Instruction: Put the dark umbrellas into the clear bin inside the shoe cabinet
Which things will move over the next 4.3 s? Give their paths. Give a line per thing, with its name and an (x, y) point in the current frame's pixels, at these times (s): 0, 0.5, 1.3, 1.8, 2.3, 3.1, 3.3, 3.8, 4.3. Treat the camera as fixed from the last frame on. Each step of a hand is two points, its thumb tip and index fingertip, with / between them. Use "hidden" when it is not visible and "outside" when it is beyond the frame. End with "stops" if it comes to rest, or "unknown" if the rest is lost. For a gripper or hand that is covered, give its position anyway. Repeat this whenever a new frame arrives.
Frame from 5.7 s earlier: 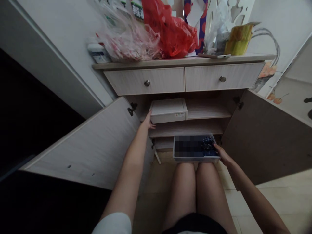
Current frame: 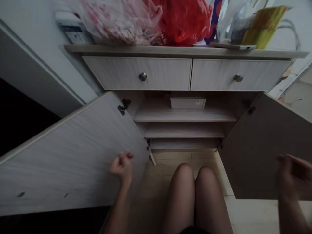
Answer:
left cabinet door: (85, 159) (80, 160) (140, 142) (154, 134) (157, 129) (155, 125) stops
right cabinet door: (268, 150) (262, 149) (247, 149) (230, 138) (225, 130) (223, 126) stops
left hand: (121, 153)/(127, 155) (7, 201)/(33, 176) (141, 168)/(140, 162) (178, 134)/(178, 133) (184, 122)/(184, 123) (185, 115)/(185, 116) (185, 114)/(185, 115) (185, 115)/(185, 116) (179, 119)/(178, 110)

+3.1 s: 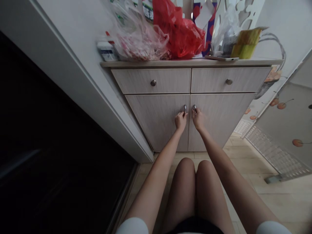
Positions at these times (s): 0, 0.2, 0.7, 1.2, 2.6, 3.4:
left cabinet door: (161, 122) (161, 122) (161, 123) (161, 123) (161, 123) (152, 132)
right cabinet door: (218, 122) (217, 121) (217, 123) (217, 123) (217, 123) (230, 131)
left hand: (186, 114)/(186, 115) (186, 113)/(186, 114) (187, 114)/(186, 115) (181, 116)/(180, 109) (185, 117)/(186, 117) (162, 147)/(163, 145)
right hand: (193, 110)/(195, 111) (193, 110)/(194, 111) (193, 110)/(194, 111) (198, 114)/(202, 106) (195, 116)/(194, 115) (221, 144)/(219, 141)

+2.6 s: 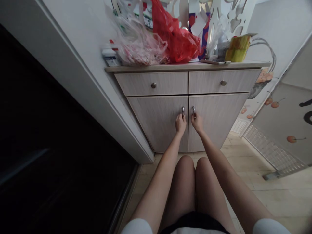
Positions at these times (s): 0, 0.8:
left cabinet door: (161, 124) (153, 131)
right cabinet door: (214, 122) (226, 129)
left hand: (183, 117)/(185, 117) (163, 144)/(163, 143)
right hand: (193, 115)/(192, 115) (217, 140)/(216, 138)

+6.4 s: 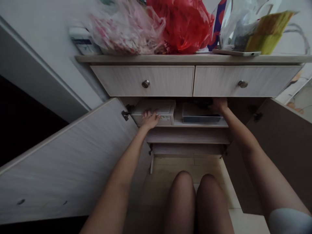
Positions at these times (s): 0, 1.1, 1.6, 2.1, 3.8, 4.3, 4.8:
left cabinet door: (78, 164) (78, 164) (78, 164) (78, 164) (88, 161) (138, 152) (159, 136)
right cabinet door: (278, 155) (278, 155) (278, 155) (278, 155) (297, 169) (252, 159) (228, 139)
dark blue folded umbrella: (200, 118) (201, 118) (207, 107) (227, 111) (238, 121) (238, 121) hidden
black folded umbrella: (205, 104) (226, 120) (226, 120) (226, 120) (226, 120) (226, 120) hidden
left hand: (159, 115)/(156, 110) (159, 115)/(157, 110) (159, 115)/(156, 110) (159, 115)/(156, 110) outside/(33, 202) (127, 187)/(129, 178) (183, 138)/(182, 137)
right hand: (209, 106)/(210, 94) (209, 108)/(209, 104) (208, 105)/(211, 101) (232, 112)/(233, 115) outside (270, 192)/(256, 178) (207, 137)/(205, 137)

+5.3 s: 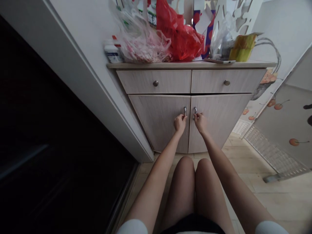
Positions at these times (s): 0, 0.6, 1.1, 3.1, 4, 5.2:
left cabinet door: (163, 124) (162, 122) (162, 123) (162, 123) (162, 126) (133, 143)
right cabinet door: (217, 123) (217, 122) (217, 123) (217, 123) (219, 126) (246, 143)
left hand: (186, 117)/(186, 117) (186, 114)/(186, 114) (186, 114)/(186, 114) (184, 112)/(186, 120) (180, 128)/(181, 128) (117, 164)/(117, 162)
right hand: (195, 114)/(195, 116) (194, 111)/(195, 113) (194, 111)/(195, 113) (197, 111)/(196, 119) (202, 126)/(202, 127) (267, 160)/(265, 161)

